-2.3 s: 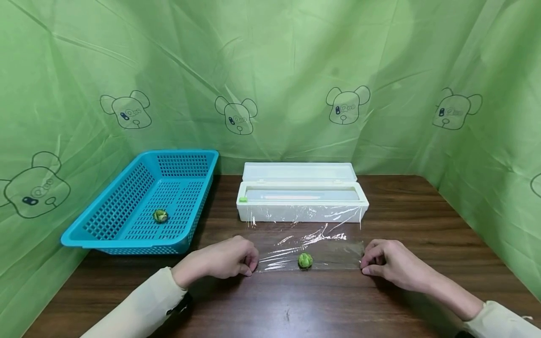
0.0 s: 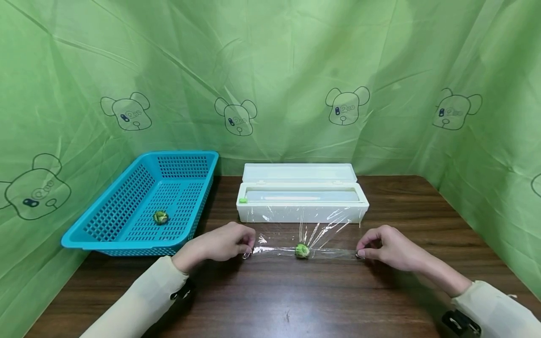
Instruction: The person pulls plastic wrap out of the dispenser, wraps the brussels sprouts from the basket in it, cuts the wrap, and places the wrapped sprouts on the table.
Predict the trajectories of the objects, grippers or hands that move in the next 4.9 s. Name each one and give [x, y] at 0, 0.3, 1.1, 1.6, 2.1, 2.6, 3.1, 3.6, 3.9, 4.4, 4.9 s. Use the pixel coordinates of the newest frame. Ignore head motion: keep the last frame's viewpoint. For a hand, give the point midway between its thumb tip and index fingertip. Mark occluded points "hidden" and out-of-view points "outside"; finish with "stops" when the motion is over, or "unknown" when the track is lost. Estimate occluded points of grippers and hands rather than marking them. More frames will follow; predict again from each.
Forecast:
green brussels sprout: [302, 252] [302, 251] [302, 251] [303, 250] [303, 249] [301, 250] [302, 248] [302, 244] [303, 241] [301, 237] [302, 232]
sheet of clear plastic wrap: [303, 239] [303, 239] [304, 240] [306, 239] [305, 238] [303, 236] [303, 234] [303, 233] [303, 232] [303, 229] [302, 226]
left hand: [247, 253] [250, 253] [282, 255] [298, 255] [299, 254] [300, 252] [300, 249] [300, 245] [300, 245] [297, 242] [297, 236]
right hand: [359, 255] [356, 253] [356, 252] [356, 250] [327, 248] [305, 253] [305, 251] [305, 245] [304, 241] [301, 239] [301, 237]

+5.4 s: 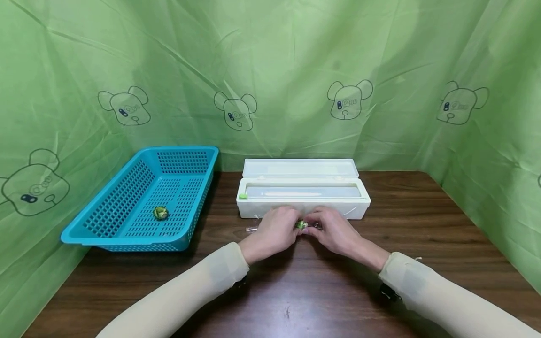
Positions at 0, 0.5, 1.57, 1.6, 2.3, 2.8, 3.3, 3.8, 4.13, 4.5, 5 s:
sheet of clear plastic wrap: [303, 221] [304, 223] [304, 224] [304, 224] [305, 227] [289, 227] stops
left hand: [298, 231] [301, 233] [301, 233] [301, 233] [299, 236] [288, 225] [262, 205] [244, 196] stops
right hand: [301, 229] [302, 233] [305, 235] [305, 235] [307, 235] [318, 229] [325, 220] [301, 214] [277, 208] [252, 199] [242, 195]

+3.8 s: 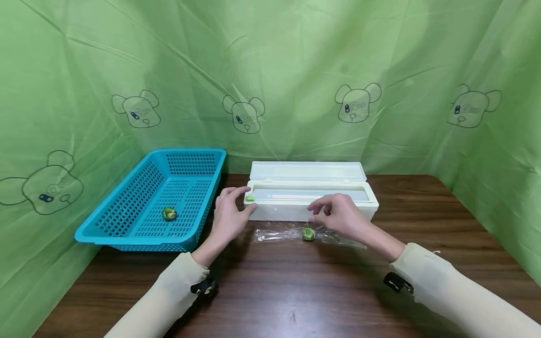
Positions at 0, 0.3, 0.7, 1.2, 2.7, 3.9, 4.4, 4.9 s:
small green slide cutter: [250, 198] [250, 198] [250, 198] [249, 197] [249, 199] [255, 199] [257, 199] [270, 199]
right hand: [308, 217] [284, 210] [259, 201] [249, 197] [248, 200] [253, 200] [255, 201] [269, 201]

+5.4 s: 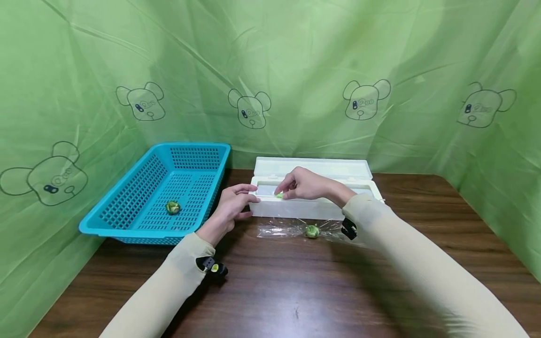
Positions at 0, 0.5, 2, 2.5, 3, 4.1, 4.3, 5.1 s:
small green slide cutter: [279, 196] [292, 196] [319, 196] [344, 198] [353, 198] [369, 198] [371, 199] [376, 199]
right hand: [278, 198] [291, 198] [319, 199] [343, 200] [354, 201] [370, 200] [371, 201] [378, 201]

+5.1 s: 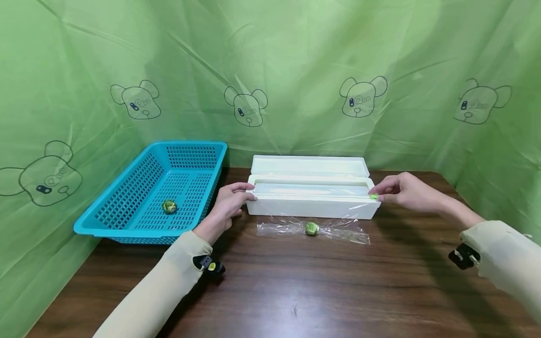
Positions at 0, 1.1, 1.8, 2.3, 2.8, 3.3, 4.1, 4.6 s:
left hand: [253, 194] [249, 207] [260, 212] [261, 210] [263, 214] [265, 223] [268, 226] [293, 222]
right hand: [375, 198] [375, 210] [368, 208] [371, 210] [371, 219] [371, 228] [370, 227] [331, 228]

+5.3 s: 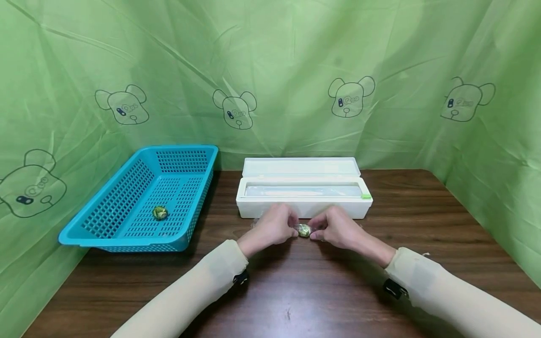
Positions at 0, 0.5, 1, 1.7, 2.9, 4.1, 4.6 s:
green brussels sprout: [304, 231] [302, 237] [302, 237] [301, 239] [301, 247] [299, 257] [298, 257]
sheet of clear plastic wrap: [305, 231] [303, 237] [303, 237] [303, 240] [308, 256] [300, 254] [297, 246]
left hand: [297, 234] [295, 242] [295, 238] [293, 242] [301, 245] [298, 257] [297, 259]
right hand: [308, 235] [309, 244] [310, 243] [309, 251] [326, 261] [306, 259] [296, 247]

